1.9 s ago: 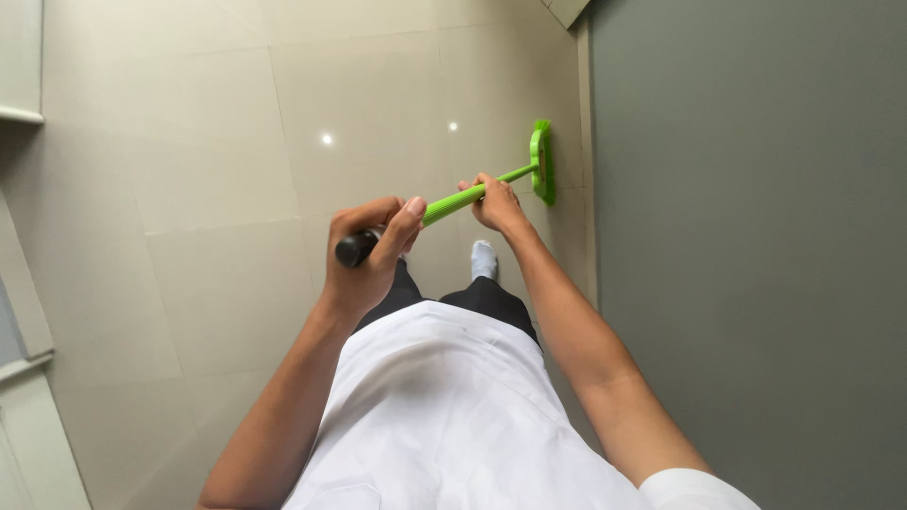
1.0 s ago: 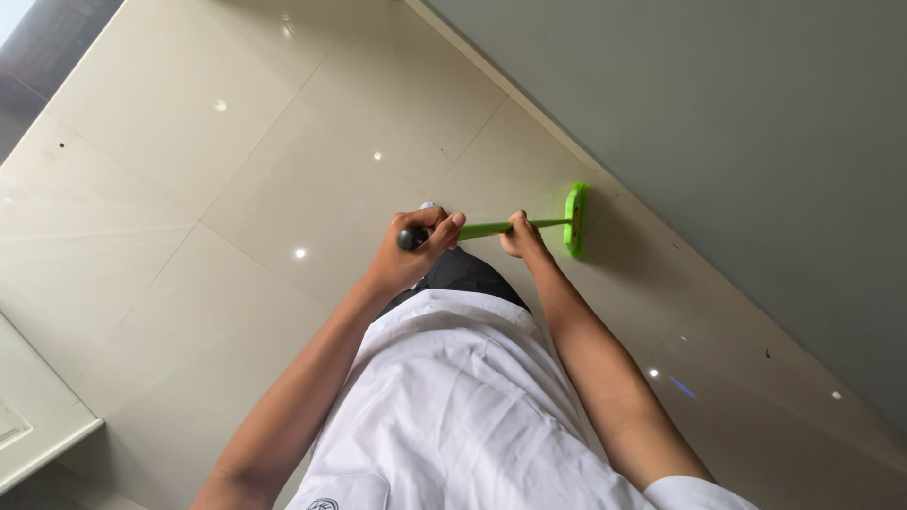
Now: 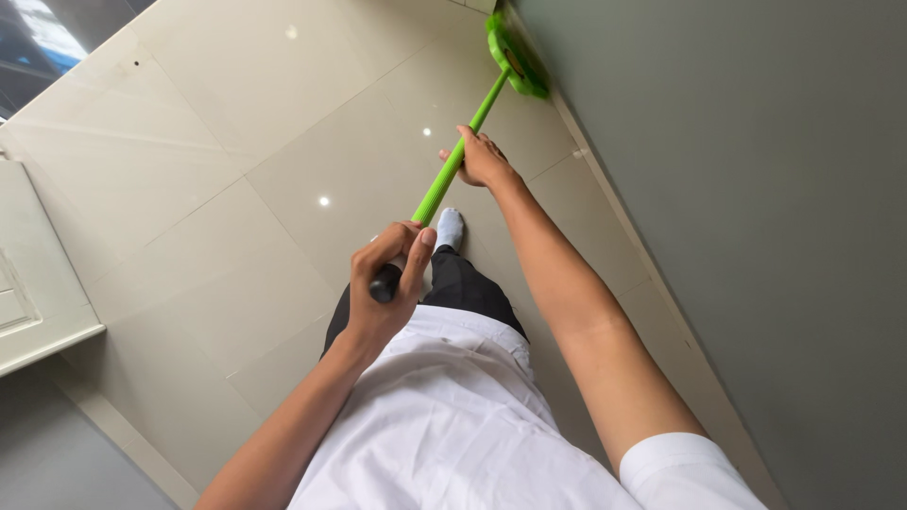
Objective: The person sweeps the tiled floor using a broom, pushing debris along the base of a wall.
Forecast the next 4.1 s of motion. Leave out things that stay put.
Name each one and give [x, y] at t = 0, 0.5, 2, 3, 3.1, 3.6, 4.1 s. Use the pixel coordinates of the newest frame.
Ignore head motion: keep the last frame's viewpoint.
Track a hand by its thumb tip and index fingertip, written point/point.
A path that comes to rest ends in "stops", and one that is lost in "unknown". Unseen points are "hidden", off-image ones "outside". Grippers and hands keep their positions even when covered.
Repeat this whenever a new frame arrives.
green broom: [462, 147] [366, 193] [262, 268] [360, 159] [325, 150] [256, 221] [414, 259]
left hand: [427, 227]/[414, 258] [272, 296]/[247, 340] [82, 388]/[25, 401] [258, 243]/[229, 273] [233, 239]/[210, 277] [96, 323]/[85, 377] [323, 276]/[284, 287]
right hand: [442, 154]/[462, 127] [354, 201]/[380, 199] [286, 248]/[313, 254] [378, 159]/[408, 139] [348, 153]/[372, 128] [291, 227]/[312, 213] [423, 248]/[440, 254]

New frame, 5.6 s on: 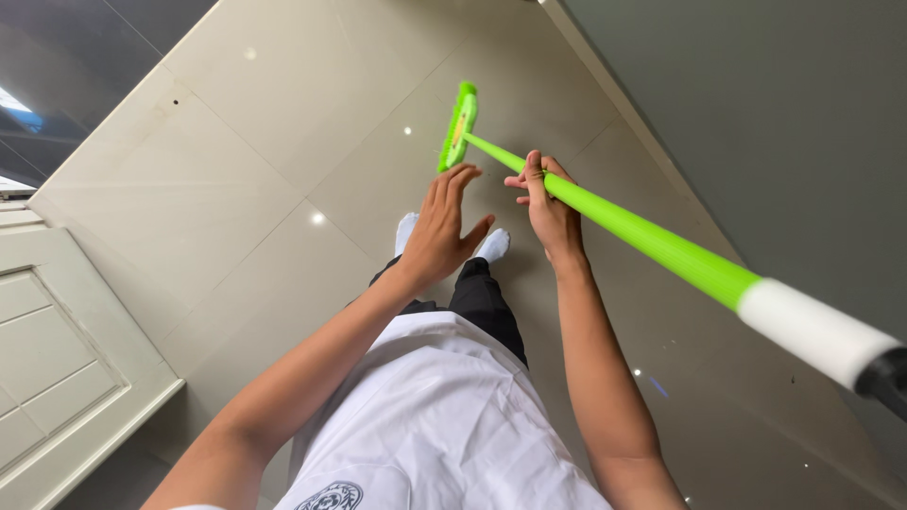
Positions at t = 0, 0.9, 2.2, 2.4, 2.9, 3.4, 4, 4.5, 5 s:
green broom: [553, 184] [471, 163] [532, 233] [586, 272] [677, 357] [821, 451] [648, 373] [623, 278] [550, 230]
left hand: [494, 221]/[479, 169] [469, 153]/[471, 139] [523, 222]/[520, 220] [576, 261]/[571, 258] [666, 340]/[654, 331] outside/[840, 466] [693, 411]/[657, 417] [631, 334]/[612, 350] [573, 290]/[543, 318]
right hand: [535, 149]/[518, 175] [531, 210]/[511, 220] [605, 295]/[582, 318] [680, 343]/[651, 366] [848, 507]/[787, 490] [806, 491]/outside [599, 347]/[605, 346] [579, 263]/[593, 249] [504, 228]/[515, 224]

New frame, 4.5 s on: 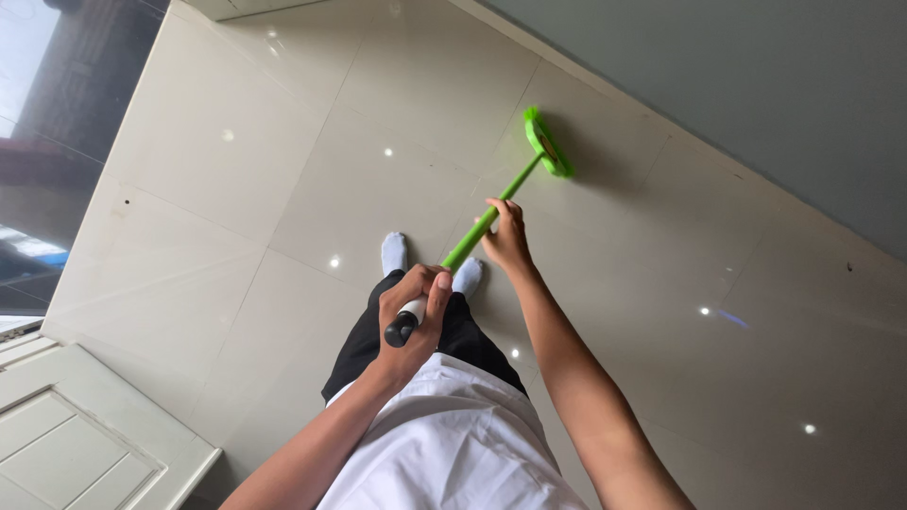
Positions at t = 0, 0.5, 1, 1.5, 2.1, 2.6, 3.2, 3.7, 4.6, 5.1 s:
green broom: [489, 217] [351, 195] [487, 229] [523, 252] [752, 342] [851, 288] [861, 216] [885, 231] [891, 305] outside
left hand: [449, 273]/[440, 296] [305, 247]/[283, 287] [468, 284]/[422, 289] [566, 291]/[512, 302] [800, 368]/[763, 378] outside outside outside outside outside
right hand: [475, 218]/[489, 200] [349, 210]/[370, 203] [472, 233]/[490, 233] [484, 242]/[491, 249] [696, 318]/[700, 317] [769, 264]/[753, 273] [783, 211]/[782, 223] [773, 225]/[773, 232] [790, 283]/[780, 289] [845, 297]/[842, 302]

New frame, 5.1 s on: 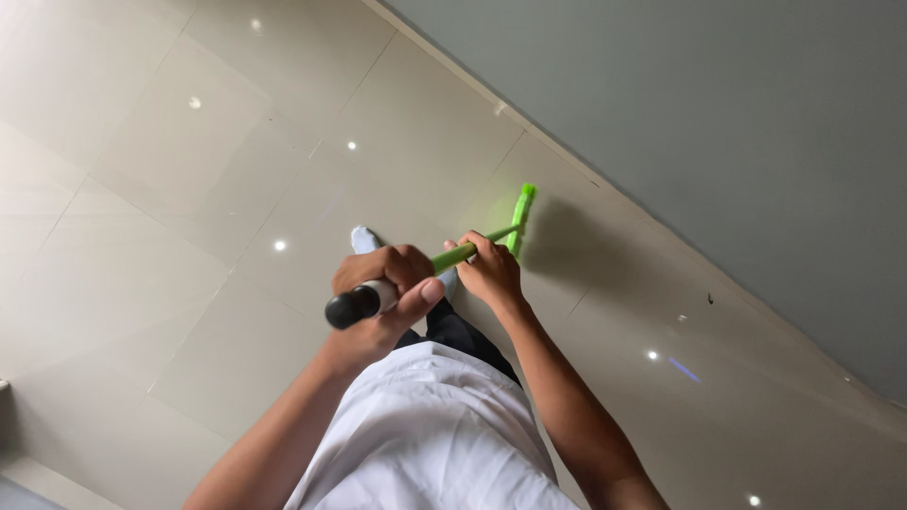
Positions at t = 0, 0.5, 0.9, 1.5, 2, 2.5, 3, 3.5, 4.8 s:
green broom: [466, 251] [429, 243] [447, 248] [405, 211] [409, 189] [212, 136] [206, 155] [31, 186] outside
left hand: [438, 285]/[404, 302] [445, 290]/[397, 321] [421, 287]/[382, 322] [382, 234]/[360, 276] [352, 199]/[323, 243] [106, 132]/[70, 183] [73, 133]/[44, 173] outside outside
right hand: [447, 244]/[462, 256] [409, 235]/[422, 248] [425, 246]/[445, 254] [394, 210]/[408, 215] [406, 192]/[422, 203] [242, 153]/[269, 166] [252, 171]/[272, 190] [121, 193]/[153, 208] outside/[35, 190]

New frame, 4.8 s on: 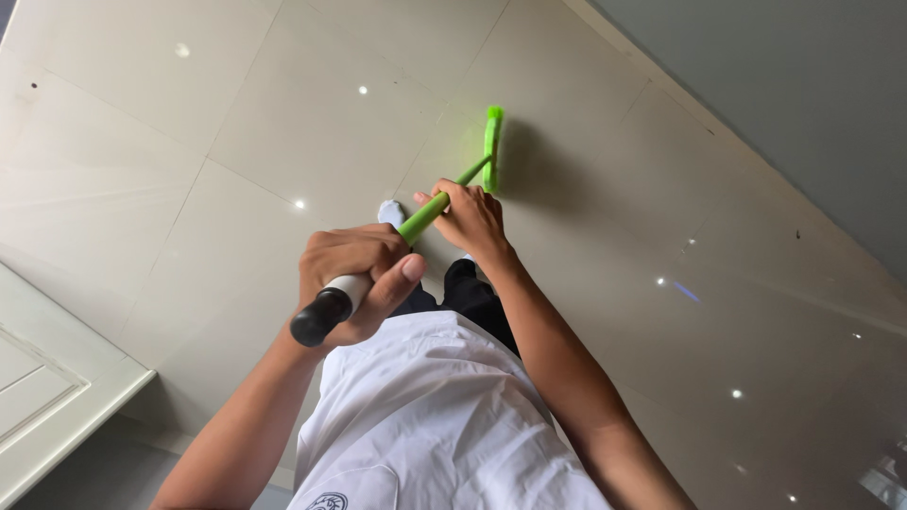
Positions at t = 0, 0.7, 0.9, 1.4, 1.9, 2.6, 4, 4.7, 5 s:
green broom: [441, 201] [368, 169] [355, 170] [422, 201] [373, 155] [412, 191] [365, 119] [515, 215] [568, 224]
left hand: [418, 254]/[375, 289] [336, 203]/[296, 250] [319, 238]/[270, 284] [389, 198]/[347, 243] [366, 236]/[313, 274] [373, 210]/[329, 245] [338, 175]/[284, 219] [518, 217]/[474, 233] [659, 320]/[605, 319]
right hand: [419, 197]/[440, 207] [361, 161]/[379, 176] [344, 164]/[368, 181] [413, 194]/[433, 211] [364, 145]/[382, 163] [402, 183]/[415, 198] [349, 115]/[367, 135] [488, 202]/[499, 211] [514, 205]/[514, 207]

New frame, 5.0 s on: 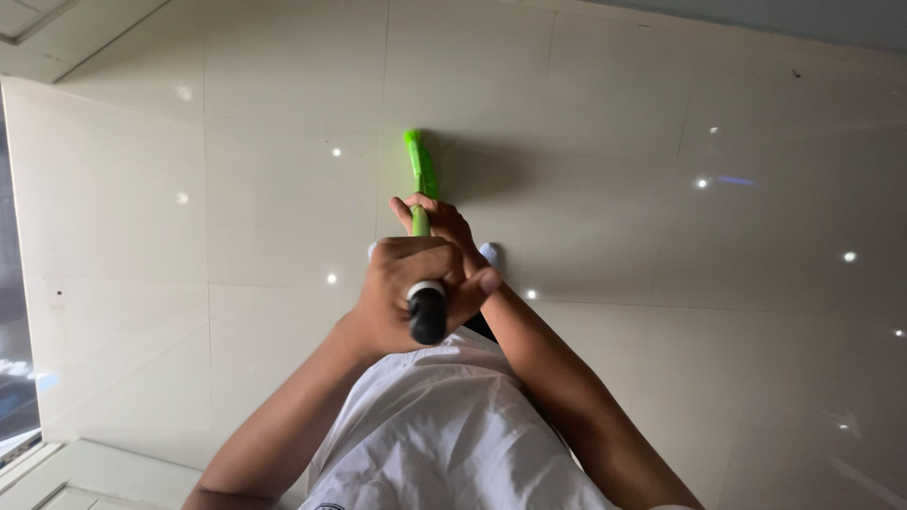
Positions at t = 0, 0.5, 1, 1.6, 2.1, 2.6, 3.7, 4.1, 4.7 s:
green broom: [421, 215] [622, 243] [653, 246] [735, 104] [744, 37] [814, 17] outside [666, 50] [560, 118]
left hand: [488, 277]/[439, 299] [669, 302]/[613, 318] [728, 292]/[681, 312] [789, 86]/[748, 110] outside/[870, 32] outside/[873, 26] outside [721, 24]/[713, 77] [634, 132]/[611, 194]
right hand: [396, 215]/[405, 215] [568, 229]/[582, 233] [594, 224]/[589, 235] [663, 111]/[678, 132] [639, 68]/[663, 84] [724, 52]/[757, 57] [751, 20]/[783, 21] [602, 85]/[628, 82] [514, 141]/[543, 126]

